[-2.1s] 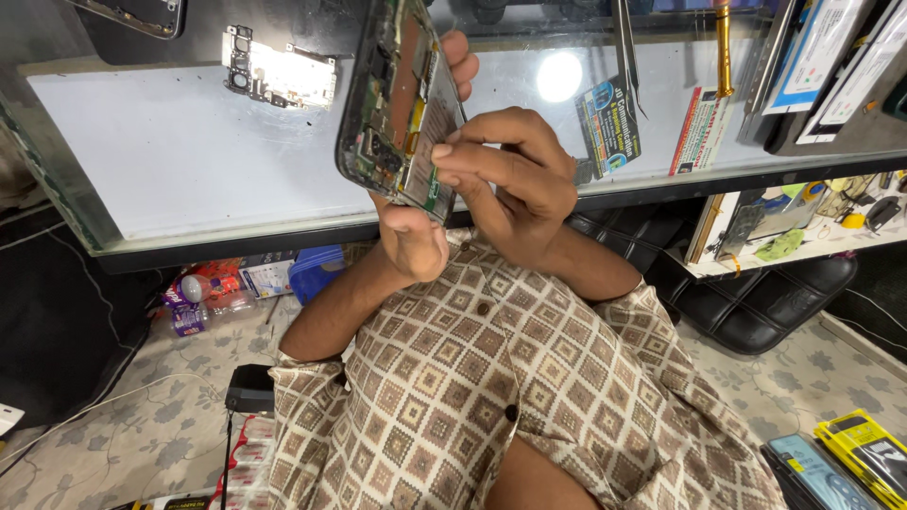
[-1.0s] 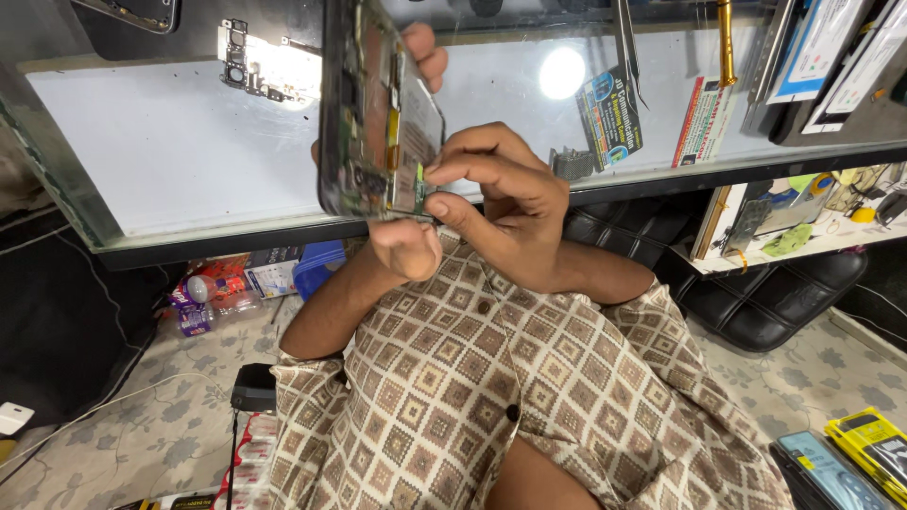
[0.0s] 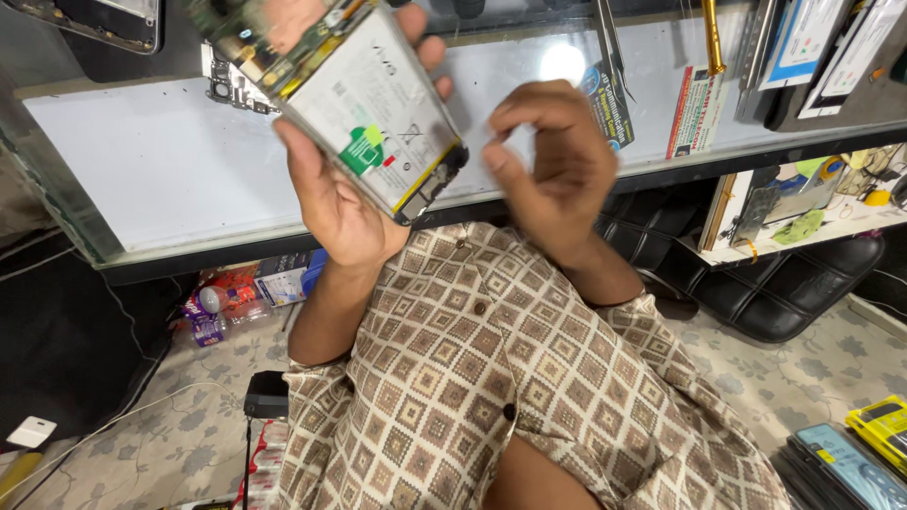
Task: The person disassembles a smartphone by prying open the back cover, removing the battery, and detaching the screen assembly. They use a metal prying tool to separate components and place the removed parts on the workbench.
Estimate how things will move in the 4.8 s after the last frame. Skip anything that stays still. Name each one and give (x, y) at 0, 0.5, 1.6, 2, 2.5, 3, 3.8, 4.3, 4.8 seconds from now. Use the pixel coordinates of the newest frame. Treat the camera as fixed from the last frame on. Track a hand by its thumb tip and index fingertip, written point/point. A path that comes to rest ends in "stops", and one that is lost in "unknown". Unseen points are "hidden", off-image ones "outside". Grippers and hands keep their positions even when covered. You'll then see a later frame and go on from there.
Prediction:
opened smartphone chassis: (337, 88) (422, 121) (449, 122) (468, 128) (491, 130) (506, 181) (504, 175) (487, 111) (470, 64)
white Vivo battery: (374, 111) (461, 153) (454, 169) (459, 171) (477, 176) (495, 223) (483, 213) (470, 146) (465, 101)
curved metal tweezers: (608, 33) (609, 47) (711, 101) (719, 90) (701, 163) (675, 212) (614, 247) (699, 32) (624, 43)
small green and red sticker strip: (376, 139) (465, 175) (441, 187) (443, 183) (457, 187) (478, 221) (475, 211) (449, 156) (445, 114)
left hand: (274, 135)/(352, 33) (385, 155)/(457, 53) (355, 135)/(490, 86) (387, 147)/(500, 101) (459, 210)/(491, 114) (475, 241)/(509, 164) (479, 229)/(501, 160) (456, 176)/(455, 90) (443, 146)/(422, 36)
right hand: (485, 146)/(500, 118) (584, 52)/(614, 13) (690, 157)/(711, 122) (763, 127)/(737, 78) (695, 174)/(694, 163) (583, 198)/(591, 192) (560, 228)/(562, 206) (669, 78)/(737, 22) (587, 94)/(642, 21)

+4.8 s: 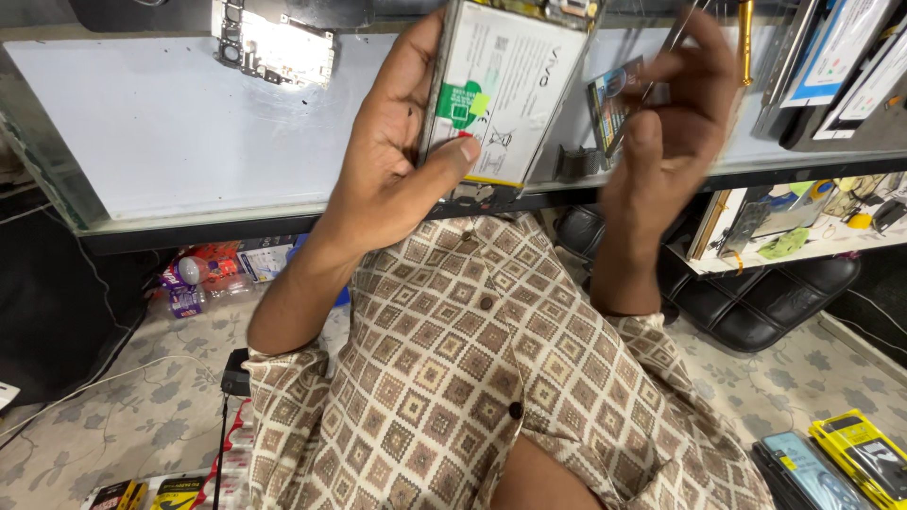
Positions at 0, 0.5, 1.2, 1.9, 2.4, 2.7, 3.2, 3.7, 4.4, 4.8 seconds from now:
opened smartphone chassis: (510, 57) (548, 62) (532, 92) (540, 89) (562, 106) (585, 103) (580, 110) (594, 81) (640, 60) (649, 51)
white Vivo battery: (500, 95) (531, 90) (514, 124) (524, 136) (542, 157) (559, 161) (563, 173) (583, 139) (617, 89) (622, 75)
small green and red sticker strip: (478, 108) (492, 103) (485, 124) hidden hidden hidden hidden hidden (520, 49) (477, 115)
left hand: (471, 140)/(463, 22) (481, 132)/(471, 55) (474, 127)/(465, 81) (485, 134)/(499, 126) (494, 148)/(506, 148) (519, 150)/(544, 136) (522, 194)/(521, 154) (538, 133)/(506, 129) (567, 197)/(466, 62) (447, 147)/(440, 128)
right hand: (620, 98)/(685, 27) (544, 94)/(538, 52) (525, 123)/(521, 76) (545, 134)/(536, 103) (563, 161)/(553, 127) (578, 162)/(573, 123) (591, 175)/(575, 143) (606, 136)/(593, 95) (681, 82)/(651, 20) (697, 64)/(654, 3)

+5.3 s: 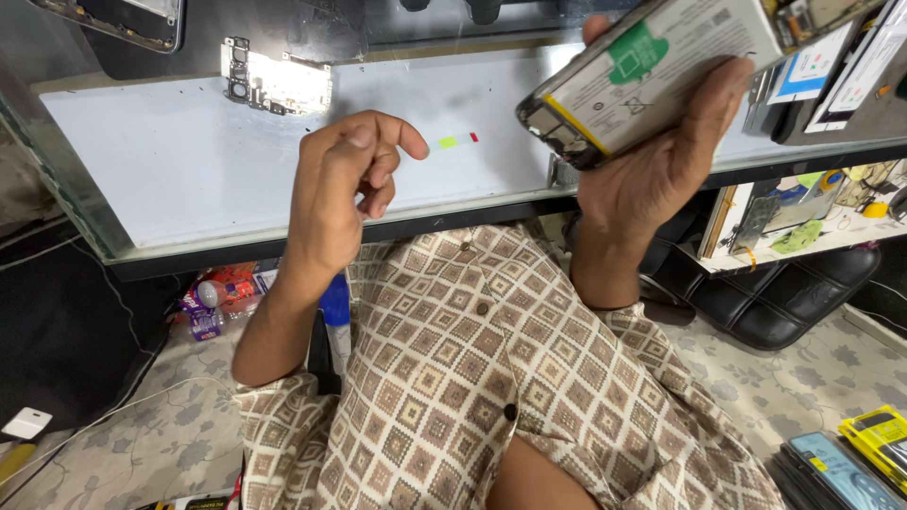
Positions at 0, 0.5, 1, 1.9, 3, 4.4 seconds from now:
opened smartphone chassis: (680, 60) (666, 68) (647, 73) (627, 83) (461, 82) (449, 134)
white Vivo battery: (656, 68) (642, 85) (627, 86) (611, 99) (476, 106) (458, 142)
small green and red sticker strip: (452, 142) (459, 152) (482, 159) (523, 171) hidden hidden
left hand: (364, 131)/(416, 156) (433, 157)/(428, 166) (507, 160)/(488, 156) (496, 183)/(447, 116) (400, 105)/(472, 40) (457, 161)/(474, 70)
right hand: (741, 90)/(716, 34) (717, 93)/(687, 44) (706, 92)/(658, 46) (676, 106)/(639, 34) (431, 180)/(487, 157) (467, 213)/(461, 214)

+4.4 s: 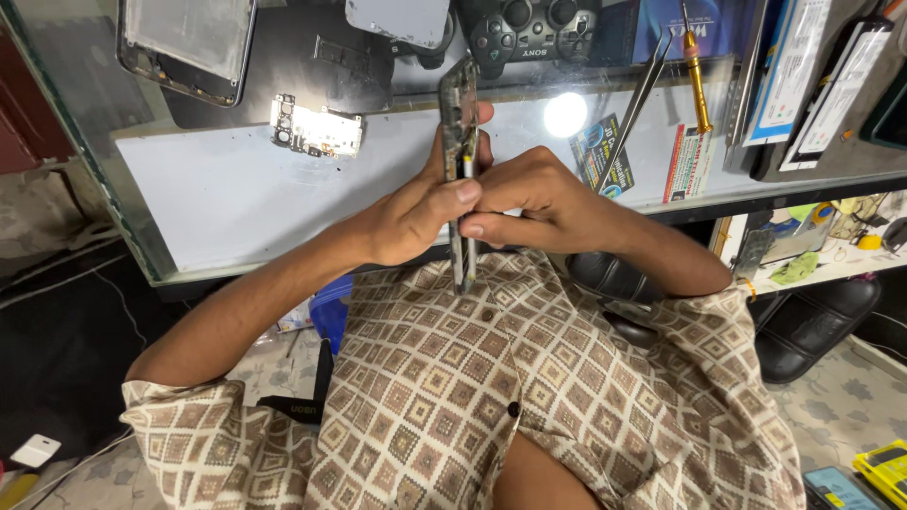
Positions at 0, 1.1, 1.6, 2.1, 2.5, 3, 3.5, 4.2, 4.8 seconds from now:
opened smartphone chassis: (461, 163) (435, 129) (454, 132) (466, 124) (464, 127) (474, 127) (481, 118) (465, 130) (565, 77)
white Vivo battery: (469, 167) (556, 123) (561, 93) stops
small green and red sticker strip: hidden (436, 238) (464, 245) (458, 219) (465, 232) (468, 231) (482, 226) (480, 237) (522, 182)
left hand: (467, 185)/(482, 111) (424, 134)/(489, 76) (420, 116)/(480, 85) (442, 130)/(438, 102) (453, 138)/(416, 73) (445, 145)/(426, 91) (463, 132)/(412, 86) (446, 163)/(447, 165) (529, 289)/(524, 286)
right hand: (476, 230)/(470, 232) (571, 134)/(600, 161) (531, 167)/(563, 127) (486, 163)/(489, 123) (485, 162)/(491, 113) (496, 157)/(493, 117) (558, 137)/(501, 135) (549, 152)/(488, 142) (654, 84)/(556, 47)

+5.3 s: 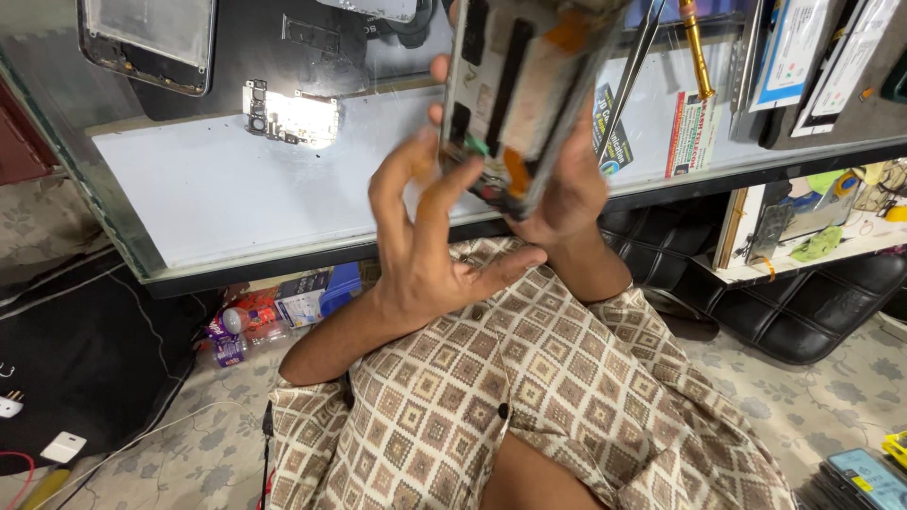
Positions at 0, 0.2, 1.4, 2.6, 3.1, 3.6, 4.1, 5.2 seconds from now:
opened smartphone chassis: (517, 78) (423, 83) (531, 93) (284, 112) (277, 128) (340, 115) (364, 110) (415, 81)
small green and red sticker strip: hidden hidden (441, 186) hidden hidden hidden hidden (431, 208)
green-backed screen assembly with flex cable: hidden (433, 90) hidden (558, 76) (640, 50) hidden hidden hidden
left hand: (534, 255)/(463, 166) (458, 196)/(447, 154) (508, 237)/(447, 149) (362, 261)/(363, 132) (384, 285)/(361, 148) (420, 270)/(386, 155) (433, 264)/(391, 144) (396, 178)/(382, 131)
right hand: (575, 143)/(522, 29) (498, 155)/(513, 35) (528, 192)/(495, 54) (581, 113)/(581, 31) (647, 43)/outside unknown

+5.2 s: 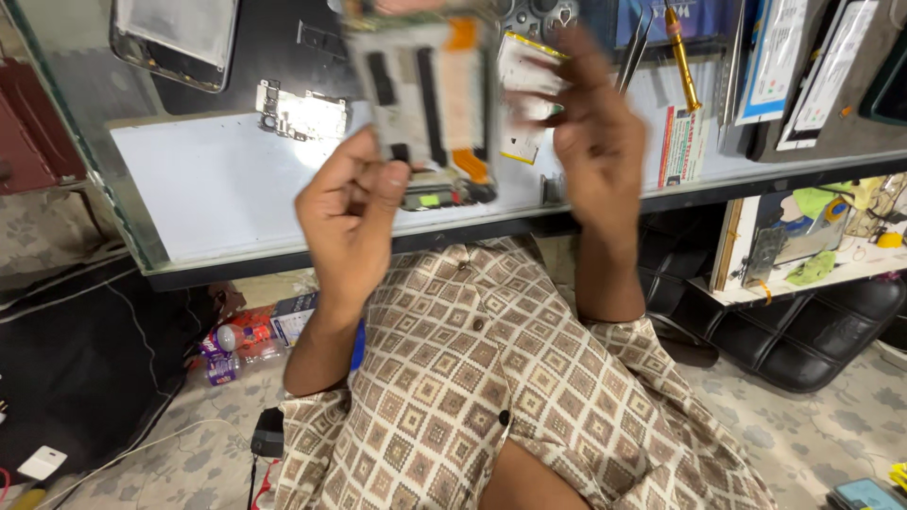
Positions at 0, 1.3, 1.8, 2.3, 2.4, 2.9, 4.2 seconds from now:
opened smartphone chassis: (422, 78) (474, 85) (482, 98) (487, 95) (487, 94) (485, 95) (486, 86)
white Vivo battery: (527, 92) (692, 130) (577, 134) (508, 127) (505, 126) (495, 124) (590, 57)
small green and red sticker strip: (434, 200) (478, 195) (482, 197) (494, 193) (491, 191) (489, 191) (491, 183)
left hand: (401, 169)/(389, 125) (458, 173)/(451, 129) (473, 180)/(455, 124) (483, 202)/(462, 132) (481, 201)/(462, 132) (478, 201)/(455, 126) (416, 173)/(387, 126)
right hand: (554, 125)/(575, 44) (763, 134)/(693, 59) (580, 142)/(612, 84) (526, 147)/(550, 86) (520, 145)/(545, 83) (521, 147)/(541, 89) (471, 225)/(534, 168)

